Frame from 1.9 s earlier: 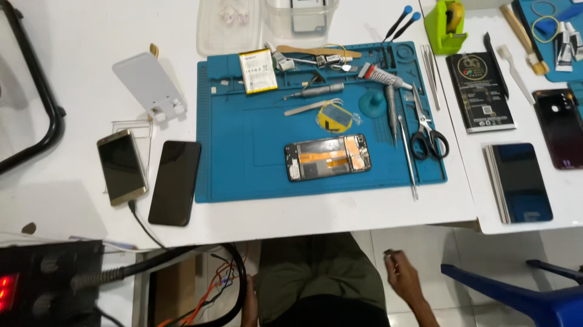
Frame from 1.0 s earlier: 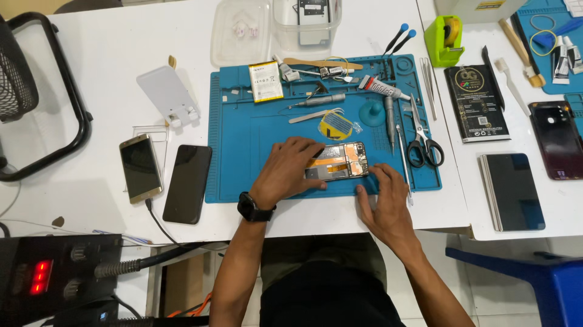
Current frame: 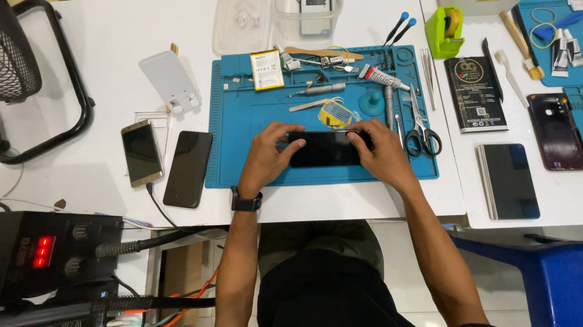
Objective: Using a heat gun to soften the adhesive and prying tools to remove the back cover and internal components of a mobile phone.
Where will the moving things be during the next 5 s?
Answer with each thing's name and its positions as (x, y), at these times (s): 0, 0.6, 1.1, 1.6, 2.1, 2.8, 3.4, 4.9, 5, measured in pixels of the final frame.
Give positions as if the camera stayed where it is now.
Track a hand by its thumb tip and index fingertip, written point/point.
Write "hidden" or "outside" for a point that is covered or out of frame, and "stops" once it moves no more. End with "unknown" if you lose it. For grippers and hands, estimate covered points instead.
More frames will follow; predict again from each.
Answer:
black heat gun wand with hose: (41, 314) (41, 314) (41, 314) (21, 276) outside (240, 161) (239, 92) (244, 111) (243, 111)
left hand: (303, 146)/(304, 132) (295, 150)/(292, 139) (135, 268)/(118, 271) (58, 323)/(44, 323) outside (254, 230)/(237, 179) (244, 83)/(258, 97) (253, 96)/(263, 107) (252, 96)/(264, 108)
right hand: (349, 140)/(348, 134) (348, 153)/(363, 137) (177, 203)/(170, 190) (87, 322)/(71, 299) outside/(19, 308) (240, 283)/(240, 249) (336, 182)/(334, 131) (348, 140)/(347, 128) (347, 140)/(347, 129)

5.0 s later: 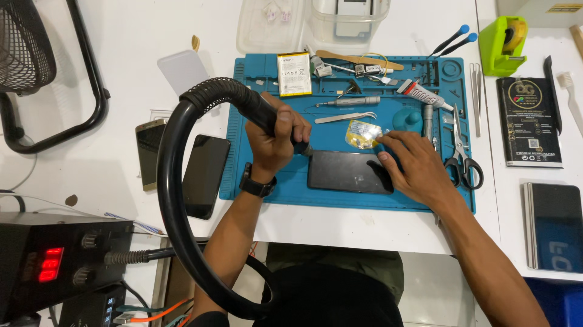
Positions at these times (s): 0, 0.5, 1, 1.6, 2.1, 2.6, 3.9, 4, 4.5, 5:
black heat gun wand with hose: (270, 120) (266, 121) (267, 124) (268, 127) (268, 132) (276, 136) (291, 142) (294, 142) (311, 145) (333, 148)
left hand: (284, 113)/(296, 126) (279, 115)/(290, 128) (281, 117)/(292, 130) (284, 122)/(293, 135) (291, 127)/(298, 143) (304, 136)/(306, 153) (313, 141)/(316, 160) (315, 141)/(318, 159) (332, 145)/(336, 162) (353, 149)/(354, 165)
right hand: (379, 160)/(380, 147) (380, 158)/(380, 147) (382, 157)/(379, 147) (382, 156)/(379, 147) (384, 156)/(378, 152) (385, 155)/(375, 146) (390, 152)/(380, 150) (393, 150)/(380, 150) (400, 146)/(382, 147) (405, 144)/(384, 147)

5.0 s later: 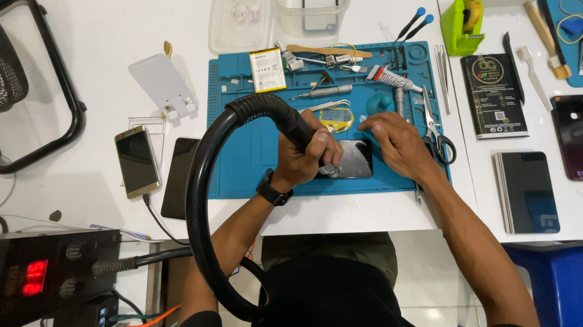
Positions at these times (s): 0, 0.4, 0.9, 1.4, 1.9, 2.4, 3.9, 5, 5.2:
black heat gun wand with hose: (302, 134) (325, 131) (346, 129) (339, 119) (343, 107) (339, 102) (252, 113) (242, 200) (152, 223)
left hand: (325, 135)/(328, 150) (350, 134)/(354, 150) (373, 133)/(377, 146) (362, 118)/(368, 131) (364, 102)/(369, 115) (363, 99)/(366, 113) (273, 105)/(280, 118) (282, 198)/(263, 191) (219, 228)/(188, 228)
right hand: (378, 127)/(359, 132) (381, 127)/(361, 133) (395, 118)/(371, 123) (403, 114)/(377, 113) (408, 111)/(383, 111) (409, 112)/(382, 110) (375, 133)/(361, 139) (338, 187)/(312, 195) (253, 279)/(227, 245)

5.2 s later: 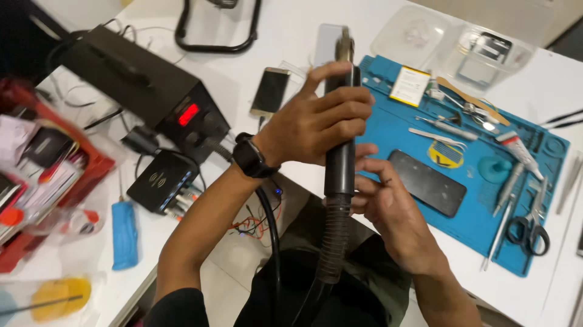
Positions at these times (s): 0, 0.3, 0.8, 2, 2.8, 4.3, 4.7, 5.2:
black heat gun wand with hose: (341, 118) (179, 121) (119, 128) hidden hidden hidden hidden (238, 132)
black screen protector package: outside outside outside outside outside (455, 121) (416, 125) (352, 152)
left hand: (380, 151)/(361, 137) (201, 125)/(208, 95) (167, 156)/(182, 164) (478, 162)/(483, 155) (493, 156)/(505, 151) (438, 154)/(471, 88) (414, 157)/(415, 101) (375, 158)/(345, 130)
right hand: (385, 199)/(352, 175) (254, 180)/(248, 159) (176, 170)/(183, 158) (575, 210)/outside outside (478, 125)/(476, 126) (466, 116)/(456, 115) (471, 153)/(467, 150)

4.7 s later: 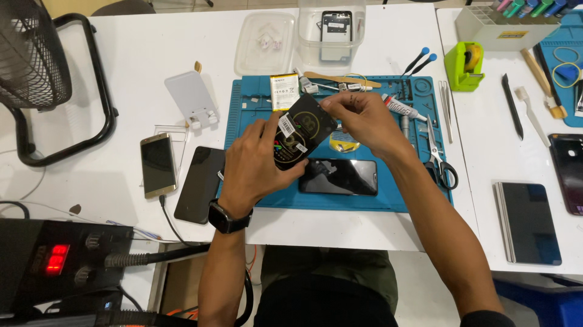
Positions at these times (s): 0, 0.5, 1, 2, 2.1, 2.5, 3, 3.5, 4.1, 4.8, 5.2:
black phone with exposed internals: (338, 176) (338, 176) (338, 176) (344, 177) (345, 175) (346, 152) (359, 116) (334, 112) (340, 121) (336, 118) (340, 122)
black screen protector package: (288, 145) (258, 186) (257, 187) (250, 181) stops
left hand: (308, 168)/(280, 118) (284, 176)/(245, 164) (281, 172)/(236, 154) (349, 205)/(351, 157) (349, 206)/(350, 160) (356, 149)/(355, 137) (354, 116)/(339, 109) (326, 119)/(350, 105) (324, 126)/(347, 130) (329, 131)/(352, 111) (345, 151)/(347, 111)
right hand: (327, 111)/(320, 113) (353, 136)/(350, 133) (367, 163)/(365, 155) (370, 205)/(359, 157) (372, 203)/(360, 155) (377, 169)/(386, 121) (373, 141)/(370, 131) (337, 173)/(360, 142) (357, 123)/(363, 91) (333, 160)/(355, 128) (335, 164)/(349, 128)

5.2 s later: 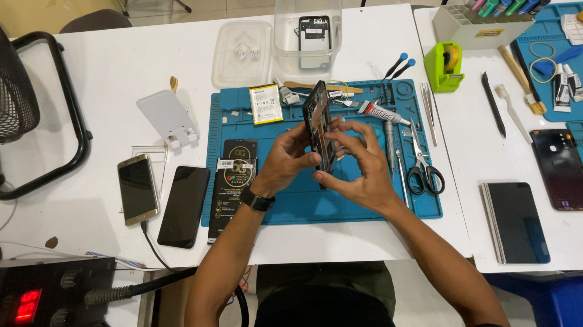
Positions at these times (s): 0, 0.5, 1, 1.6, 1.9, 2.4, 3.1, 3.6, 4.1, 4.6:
black phone with exposed internals: (320, 131) (326, 136) (327, 138) (329, 141) (330, 141) (328, 140) (331, 140) (332, 137) (330, 140) (329, 142)
left hand: (326, 161)/(326, 119) (333, 160)/(329, 123) (336, 162)/(332, 126) (335, 167)/(331, 131) (335, 166)/(332, 129) (332, 160)/(330, 132) (339, 171)/(334, 133) (345, 202)/(336, 130) (345, 200)/(336, 131) (342, 200)/(333, 127)
right hand: (317, 176)/(329, 138) (330, 174)/(331, 140) (334, 171)/(331, 139) (336, 172)/(334, 140) (337, 171)/(335, 139) (337, 177)/(332, 140) (340, 177)/(336, 140) (341, 171)/(335, 140) (338, 176)/(334, 142) (336, 179)/(333, 141)

